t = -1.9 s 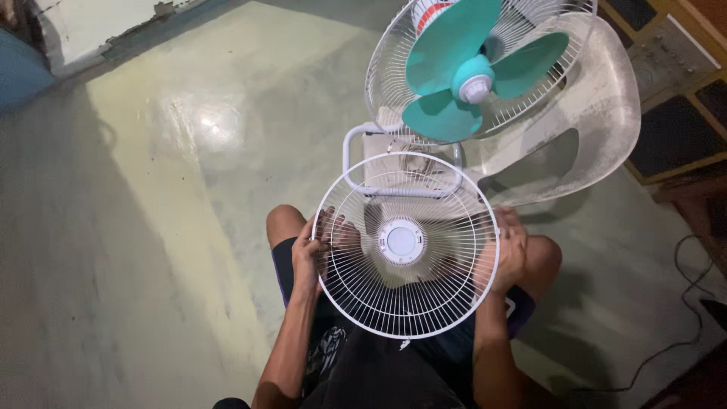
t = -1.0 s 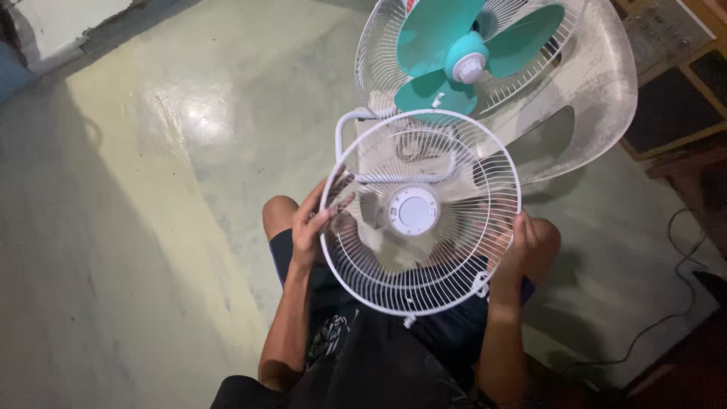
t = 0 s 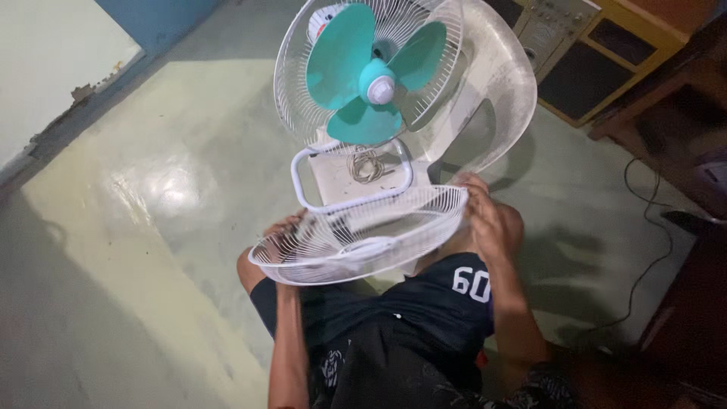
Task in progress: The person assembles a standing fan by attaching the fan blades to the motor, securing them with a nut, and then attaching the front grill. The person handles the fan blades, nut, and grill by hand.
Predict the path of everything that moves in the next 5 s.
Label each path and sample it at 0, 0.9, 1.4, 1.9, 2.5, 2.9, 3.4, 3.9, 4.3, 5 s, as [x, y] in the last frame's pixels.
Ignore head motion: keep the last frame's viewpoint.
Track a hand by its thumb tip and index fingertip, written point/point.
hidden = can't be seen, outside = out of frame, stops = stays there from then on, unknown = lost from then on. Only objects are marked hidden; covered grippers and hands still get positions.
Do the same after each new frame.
white wire front fan grill: [361, 241] [385, 191] [392, 96] [383, 84] [375, 93] [373, 92] [370, 88] [376, 93] stops
left hand: [273, 237]/[284, 226] [348, 250]/[349, 224] [370, 187]/[361, 173] [364, 175]/[357, 167] [345, 178]/[331, 169] [340, 173]/[332, 158] [346, 175]/[338, 158] [347, 171]/[338, 153] [348, 170]/[343, 156] [348, 170]/[347, 156]
right hand: [466, 205]/[462, 189] [443, 123]/[434, 115] outside outside outside outside outside outside stops

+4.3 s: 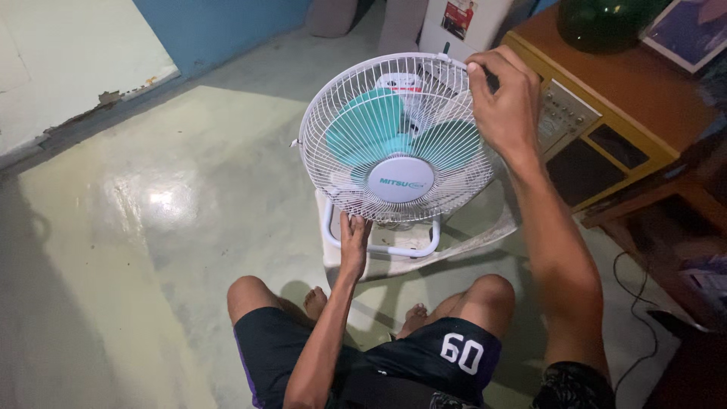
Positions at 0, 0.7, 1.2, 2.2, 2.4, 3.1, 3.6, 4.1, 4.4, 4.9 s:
left hand: [358, 217]/[355, 201] [358, 217]/[359, 202] [359, 219]/[354, 206] [353, 207]/[349, 199] [355, 204]/[353, 194] [352, 202]/[345, 186] [352, 204]/[344, 189] [352, 207]/[346, 191] [356, 209]/[351, 200] [370, 214]/[371, 210]
right hand: [474, 66]/[471, 64] [475, 69]/[471, 65] [479, 83]/[471, 78] [485, 92]/[474, 85] [484, 87]/[481, 75] [485, 187]/[485, 177] [490, 173]/[495, 159] [490, 177]/[494, 160] [489, 178]/[496, 159] [464, 119]/[494, 84]

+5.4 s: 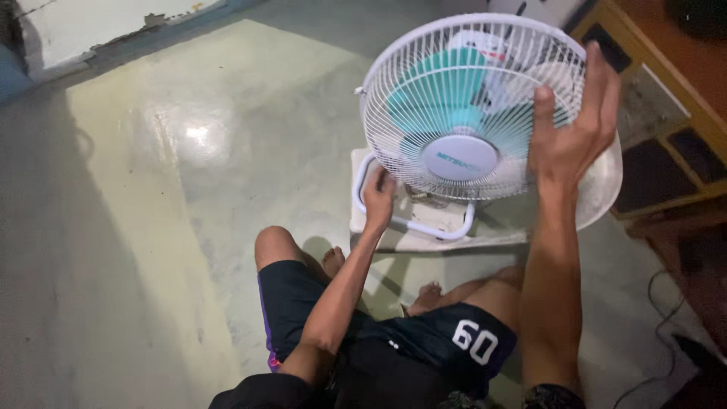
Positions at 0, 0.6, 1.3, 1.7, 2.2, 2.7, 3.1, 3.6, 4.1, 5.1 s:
white wire front fan grill: [469, 120] [449, 124] [430, 122] [431, 121] [475, 122] [487, 114] stops
white electric fan with teal blades: [465, 122] [441, 120] [421, 120] [424, 119] [467, 120] [484, 115] [488, 112] [481, 113] stops
left hand: [391, 174]/[388, 161] [354, 97]/[350, 83] [346, 103]/[345, 90] [342, 108]/[350, 94] [381, 119]/[365, 91] [387, 117]/[374, 95] [389, 115]/[377, 91] [411, 175]/[405, 161] [422, 177]/[423, 163] [435, 178]/[429, 166]
right hand: [541, 91]/[592, 49] [532, 90]/[585, 49] [517, 93]/[573, 56] [518, 92]/[574, 53] [554, 158]/[603, 142] [546, 167]/[588, 153] [549, 163]/[581, 149] [546, 163]/[586, 148] [545, 165]/[585, 151] [541, 168]/[591, 155]

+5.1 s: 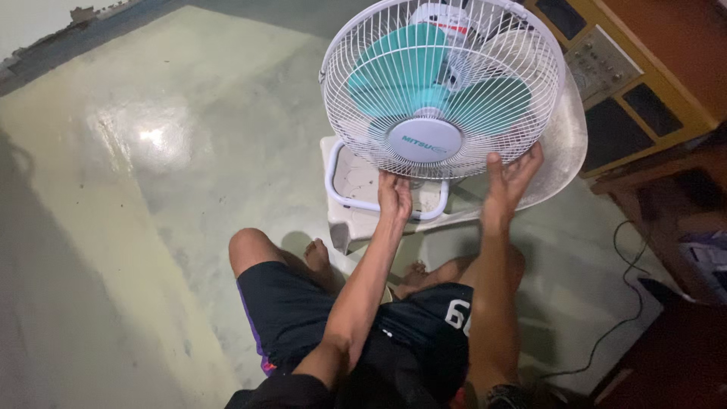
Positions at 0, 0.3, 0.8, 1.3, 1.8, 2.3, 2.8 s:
white wire front fan grill: [436, 102] [440, 105] [419, 102] [413, 104] [415, 110] [420, 107] [431, 110]
white electric fan with teal blades: [431, 100] [432, 104] [411, 104] [405, 107] [410, 110] [418, 106] [424, 109]
left hand: [394, 171]/[388, 159] [391, 176]/[385, 164] [385, 178]/[387, 167] [383, 191]/[380, 167] [391, 178]/[391, 168] [392, 178]/[389, 163] [377, 194]/[378, 178]
right hand: [489, 154]/[535, 137] [489, 137]/[590, 76] [429, 85]/[478, 12] [428, 85]/[481, 10] [425, 87]/[484, 22] [446, 78]/outside [496, 189]/[513, 171]

